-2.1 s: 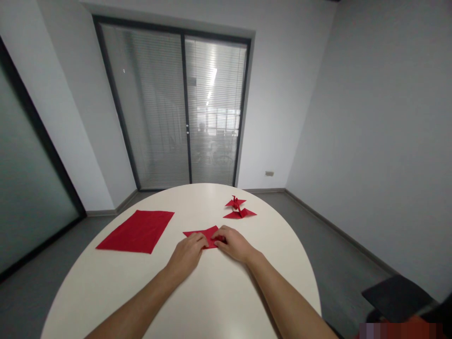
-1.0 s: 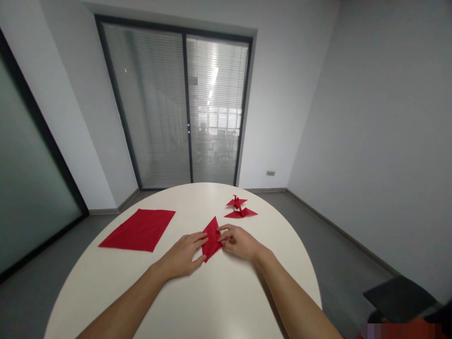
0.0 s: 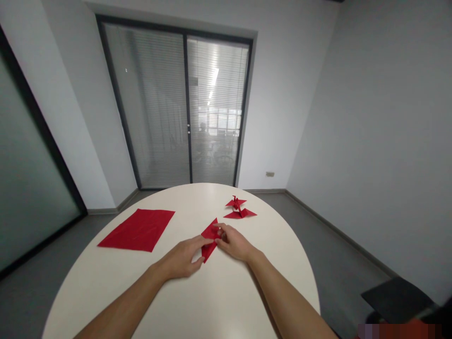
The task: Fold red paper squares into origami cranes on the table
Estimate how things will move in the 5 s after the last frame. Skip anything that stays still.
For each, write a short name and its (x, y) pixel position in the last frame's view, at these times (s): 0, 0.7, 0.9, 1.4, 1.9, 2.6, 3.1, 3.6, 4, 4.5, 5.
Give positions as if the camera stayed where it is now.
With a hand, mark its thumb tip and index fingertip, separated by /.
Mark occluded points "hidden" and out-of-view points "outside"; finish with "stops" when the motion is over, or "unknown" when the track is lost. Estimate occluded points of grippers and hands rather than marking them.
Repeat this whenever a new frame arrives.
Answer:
left hand: (201, 258)/(215, 241) (204, 264)/(217, 250) (206, 265)/(214, 263) (204, 243)/(211, 233) (201, 243)/(207, 232) (198, 241)/(203, 241) (197, 238)/(200, 240) (200, 239)/(198, 241) (201, 233)/(201, 244) (203, 236)/(204, 238) (198, 235)/(198, 234)
right hand: (218, 241)/(214, 228) (215, 239)/(215, 238) (216, 238)/(214, 236) (214, 243)/(210, 238) (214, 241)/(213, 240) (220, 246)/(217, 240) (218, 241)/(218, 241) (215, 234)/(218, 237) (215, 233)/(217, 237) (213, 233)/(216, 237) (205, 255)/(211, 226)

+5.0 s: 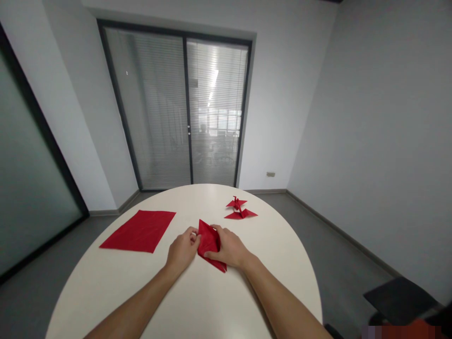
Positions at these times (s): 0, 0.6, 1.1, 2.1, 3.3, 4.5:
left hand: (199, 236)/(198, 235) (197, 231)/(195, 223) (191, 227)/(188, 229) (201, 245)/(203, 233) (203, 246)/(209, 243) (201, 248)/(205, 251)
right hand: (205, 255)/(211, 226) (208, 254)/(207, 232) (207, 255)/(203, 235) (201, 263)/(205, 237) (211, 252)/(207, 244) (220, 242)/(212, 244)

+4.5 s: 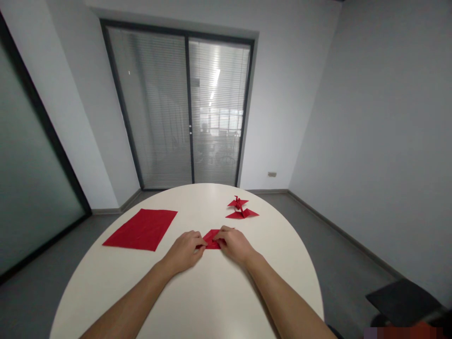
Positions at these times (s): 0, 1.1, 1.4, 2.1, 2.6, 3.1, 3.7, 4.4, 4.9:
left hand: (202, 246)/(207, 249) (204, 247)/(213, 242) (204, 243)/(208, 241) (207, 243)/(211, 242) (204, 240)/(210, 239) (201, 239)/(209, 239) (201, 247)/(208, 242) (200, 247)/(208, 237) (199, 249)/(209, 234)
right hand: (222, 241)/(213, 243) (217, 252)/(209, 239) (220, 250)/(215, 248) (215, 245)/(214, 246) (218, 242)/(209, 242) (219, 244)/(209, 244) (225, 245)/(220, 249) (227, 241)/(221, 244) (226, 234)/(224, 238)

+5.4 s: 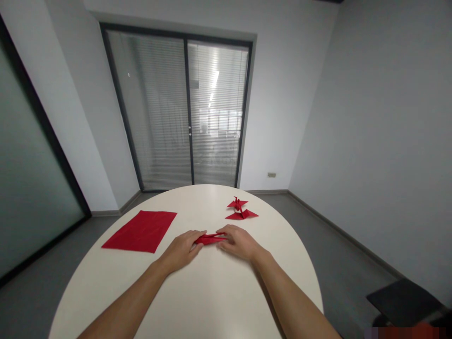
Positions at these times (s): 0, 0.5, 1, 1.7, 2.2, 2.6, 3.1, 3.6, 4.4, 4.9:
left hand: (201, 244)/(208, 233) (201, 239)/(205, 236) (204, 235)/(205, 241) (194, 233)/(190, 240) (206, 251)/(215, 242) (210, 249)/(214, 244) (205, 244)/(213, 238) (203, 245)/(214, 239) (207, 255)/(211, 238) (206, 248)/(212, 244)
right hand: (221, 245)/(217, 234) (219, 240)/(214, 233) (218, 235)/(215, 235) (223, 238)/(220, 242) (226, 239)/(221, 238) (222, 245)/(219, 246) (223, 240)/(216, 240) (210, 255)/(205, 235) (213, 252)/(212, 234) (216, 245)/(212, 244)

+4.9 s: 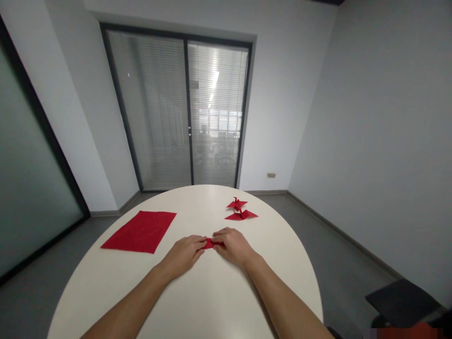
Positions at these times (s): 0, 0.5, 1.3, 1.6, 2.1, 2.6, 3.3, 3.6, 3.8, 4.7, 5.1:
partly folded red origami paper: (209, 242) (209, 243) (209, 244) (208, 245) (208, 246) (205, 239) (203, 247) (203, 241) (202, 236) stops
left hand: (204, 249)/(211, 244) (203, 246)/(209, 245) (205, 244)/(208, 242) (204, 243)/(209, 244) (202, 242)/(207, 243) (198, 238)/(203, 236) (209, 244)/(211, 239) (208, 241)/(207, 231) (207, 237)/(204, 227) (206, 233)/(203, 230) (205, 231)/(202, 228)
right hand: (215, 246)/(211, 245) (216, 245)/(209, 245) (216, 245)/(211, 241) (217, 244)/(210, 244) (221, 245)/(213, 245) (218, 245)/(214, 233) (214, 245)/(211, 242) (213, 238)/(212, 223) (210, 233)/(220, 220) (207, 234)/(210, 232) (207, 234)/(210, 235)

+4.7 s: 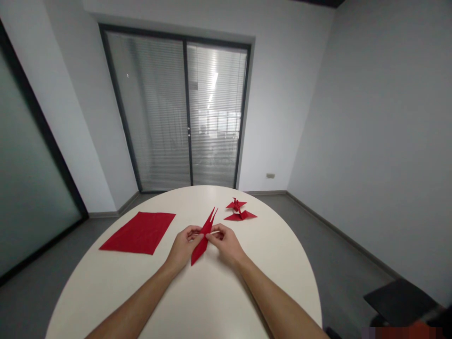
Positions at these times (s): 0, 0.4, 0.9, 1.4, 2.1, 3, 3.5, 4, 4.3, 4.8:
partly folded red origami paper: (203, 238) (204, 237) (206, 243) (208, 251) (208, 256) (214, 252) (217, 251) (214, 252) stops
left hand: (206, 233)/(203, 231) (204, 232)/(201, 229) (208, 236)/(205, 234) (211, 246)/(211, 243) (211, 247)/(211, 247) (204, 248)/(209, 241) (206, 249)/(219, 245) (207, 251)/(216, 245) (207, 246)/(211, 248) (207, 244)/(210, 235)
right hand: (206, 235)/(210, 232) (206, 234)/(209, 236) (210, 232)/(213, 223) (214, 227)/(216, 230) (215, 230)/(216, 234) (217, 246)/(218, 237) (224, 244)/(214, 243) (224, 252)/(210, 247) (220, 249)/(215, 250) (218, 240)/(218, 247)

